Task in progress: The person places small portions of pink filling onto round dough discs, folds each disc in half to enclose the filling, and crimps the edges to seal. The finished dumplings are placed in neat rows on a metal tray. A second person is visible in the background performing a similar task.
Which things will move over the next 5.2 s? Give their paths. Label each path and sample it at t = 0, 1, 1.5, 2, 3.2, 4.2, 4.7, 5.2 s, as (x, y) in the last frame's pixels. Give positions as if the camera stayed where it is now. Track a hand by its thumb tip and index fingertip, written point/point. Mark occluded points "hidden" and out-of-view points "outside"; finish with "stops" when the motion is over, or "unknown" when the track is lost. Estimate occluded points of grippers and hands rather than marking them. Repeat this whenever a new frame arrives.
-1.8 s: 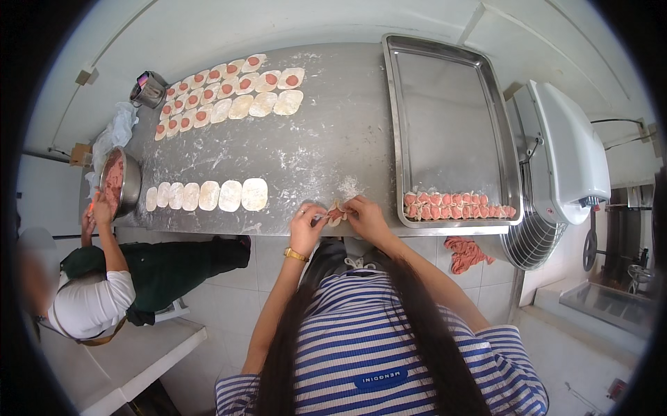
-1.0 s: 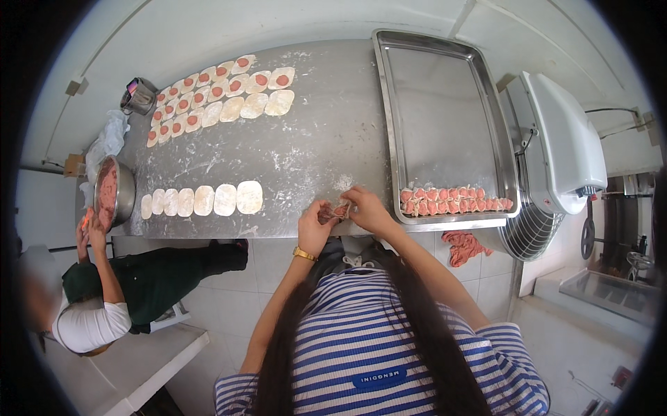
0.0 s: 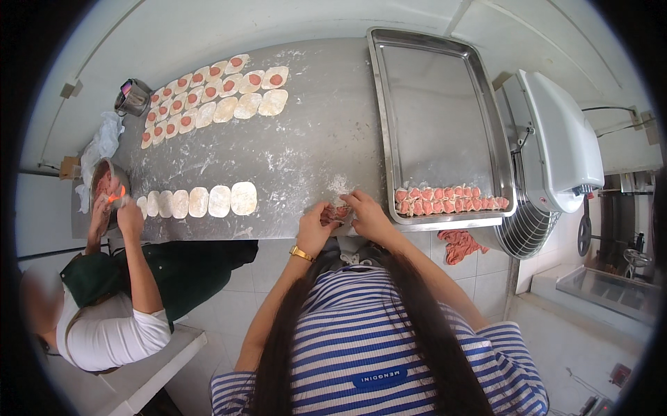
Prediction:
dumpling with pink filling: (341, 212) (332, 209) (481, 173) (473, 190) hidden hidden hidden hidden
dumpling with pink filling: (237, 62) (237, 62) (237, 62) (237, 62) (239, 65) (329, 179) (325, 188) (329, 195)
small metal crimping tool: (333, 217) (322, 210) (299, 216) (309, 218) hidden hidden hidden (314, 200)
left hand: (339, 219)/(333, 210) (324, 216)/(322, 206) (301, 220)/(300, 212) (309, 224)/(310, 215) (238, 72)/(225, 76) (311, 169)/(320, 162) (308, 185)/(315, 181) (314, 201)/(318, 189)
right hand: (353, 212)/(344, 205) (345, 213)/(334, 206) (481, 178)/(481, 165) (479, 195)/(473, 185) (489, 260)/(487, 241) (339, 160)/(335, 167) (333, 182)/(335, 171) (341, 198)/(339, 188)

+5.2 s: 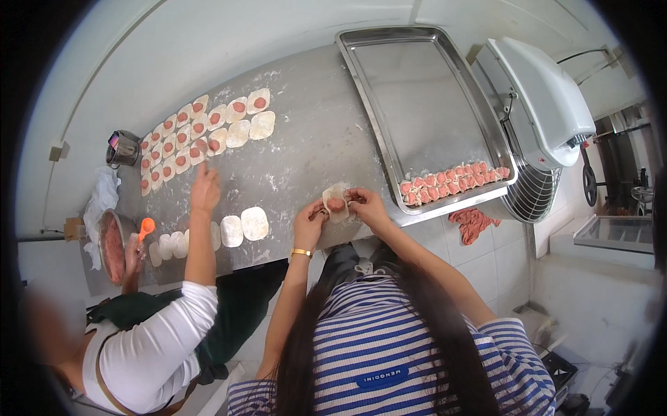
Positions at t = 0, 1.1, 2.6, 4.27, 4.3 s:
dumpling with pink filling: (336, 203) (342, 194) (345, 211) (352, 213) (357, 209)
small metal crimping tool: (322, 211) (329, 199) (339, 217) (327, 223) (326, 224)
left hand: (322, 212)/(324, 200) (333, 204)/(328, 197) (344, 218)/(340, 211) (328, 225)/(325, 219) (326, 226)/(323, 220)
right hand: (348, 204)/(344, 194) (352, 200)/(349, 187) (355, 211)/(349, 206) (357, 216)/(346, 208) (360, 215)/(349, 206)

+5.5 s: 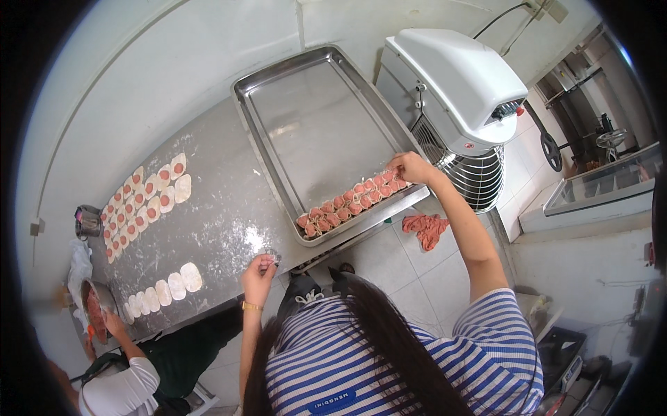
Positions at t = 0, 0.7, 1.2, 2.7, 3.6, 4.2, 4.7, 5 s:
dumpling with pink filling: (137, 177) (137, 177) (137, 177) (142, 177) (241, 247) (244, 254) (234, 246) (248, 249)
small metal crimping tool: (271, 259) (294, 251) (298, 248) hidden (237, 249) (243, 256) (235, 252) (248, 255)
left hand: (273, 267)/(271, 259) (295, 253)/(292, 240) (301, 251)/(296, 238) (142, 183)/(140, 188) (238, 250)/(240, 244) (245, 255)/(244, 247) (237, 256)/(232, 248) (253, 255)/(248, 249)
right hand: (402, 171)/(389, 166) (403, 171)/(394, 167) (405, 174)/(389, 169) (414, 221)/(404, 210) (256, 235)/(255, 233) (257, 246)/(255, 239) (259, 240)/(254, 233) (263, 249)/(257, 237)

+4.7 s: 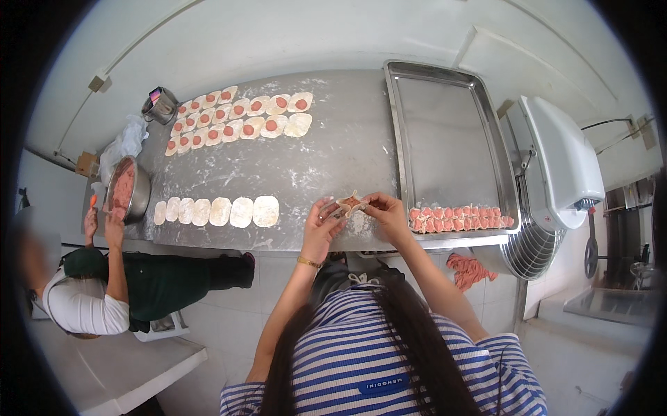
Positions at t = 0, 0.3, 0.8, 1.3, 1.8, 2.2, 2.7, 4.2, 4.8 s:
dumpling with pink filling: (350, 204) (360, 211) (363, 216) (365, 218) (369, 217) (367, 218) (416, 204) hidden hidden
small metal crimping tool: (336, 209) (342, 218) (350, 224) (353, 227) (356, 225) (355, 227) (331, 229) (269, 138) hidden
left hand: (336, 214)/(335, 204) (346, 221)/(345, 213) (358, 229)/(352, 216) (359, 230)/(355, 223) (361, 229)/(356, 223) (360, 231)/(358, 220) (330, 230)/(331, 222) (273, 135)/(272, 138) (220, 108)/(215, 110)
right hand: (364, 209)/(362, 201) (363, 220)/(361, 207) (370, 222)/(362, 213) (367, 225)/(364, 220) (376, 221)/(370, 213) (372, 227)/(366, 218) (398, 215)/(393, 205) (519, 216)/(517, 196) (507, 256)/(505, 245)

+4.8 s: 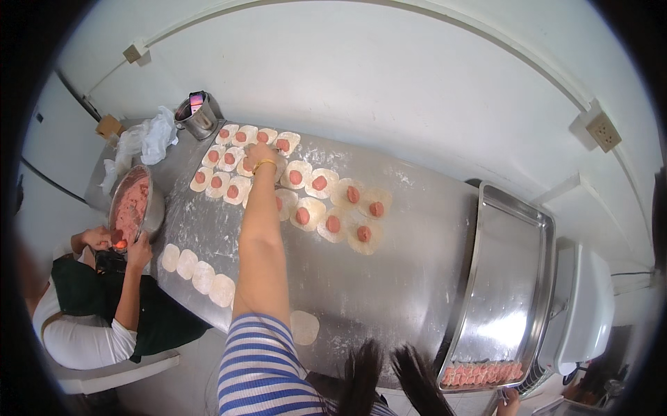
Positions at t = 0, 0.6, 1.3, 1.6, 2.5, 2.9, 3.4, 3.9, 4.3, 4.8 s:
dumpling with pink filling: (285, 144) (286, 144) (400, 266) (394, 338) (394, 357) (400, 359) (396, 360) (395, 362) (399, 361) (400, 358)
small metal crimping tool: hidden hidden (380, 248) (378, 320) (376, 343) (377, 351) (378, 351) (382, 352) (385, 351) (388, 349)
left hand: (272, 150)/(265, 148) (279, 147)/(271, 147) (378, 246)/(390, 244) (379, 323)/(383, 318) (378, 346)/(378, 343) (380, 355)/(382, 348) (382, 354)/(382, 348) (386, 357)/(387, 346) (390, 356)/(391, 348) (392, 354)/(391, 346)
right hand: (502, 397)/(505, 388) (503, 389)/(506, 377) (454, 312)/(450, 298) (411, 331)/(405, 329) (400, 356)/(401, 347) stops

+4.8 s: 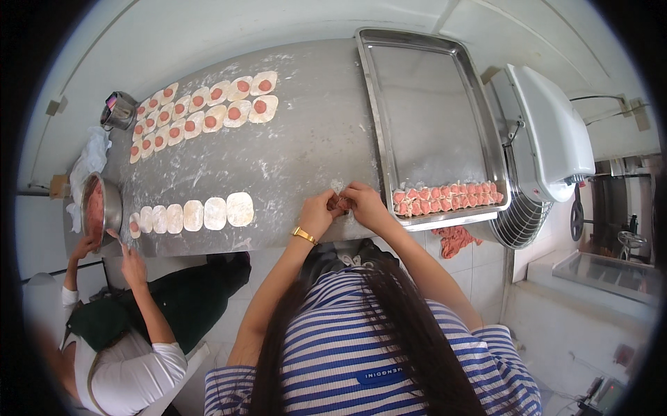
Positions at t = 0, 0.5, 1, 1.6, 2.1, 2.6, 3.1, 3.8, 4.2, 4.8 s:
dumpling with pink filling: (342, 203) (345, 205) (338, 201) (496, 171) (485, 183) (486, 183) (481, 185) hidden hidden hidden
small metal crimping tool: (333, 205) (336, 207) (317, 202) (327, 208) (361, 212) (361, 210) (359, 210) (364, 212) (367, 212) (366, 201)
left hand: (341, 209)/(336, 201) (341, 210)/(335, 202) (319, 204)/(318, 193) (329, 210)/(325, 199) (365, 216)/(355, 197) (364, 213)/(356, 200) (364, 213)/(354, 201) (366, 214)/(358, 201) (370, 213)/(367, 207) (369, 203)/(366, 198)
right hand: (349, 205)/(343, 195) (356, 202)/(346, 193) (344, 213)/(337, 199) (498, 172)/(493, 167) (490, 186)/(483, 179) (493, 186)/(483, 180) (492, 188)/(476, 181) (475, 182)/(460, 171) (467, 180)/(450, 172) (450, 187)/(435, 179)

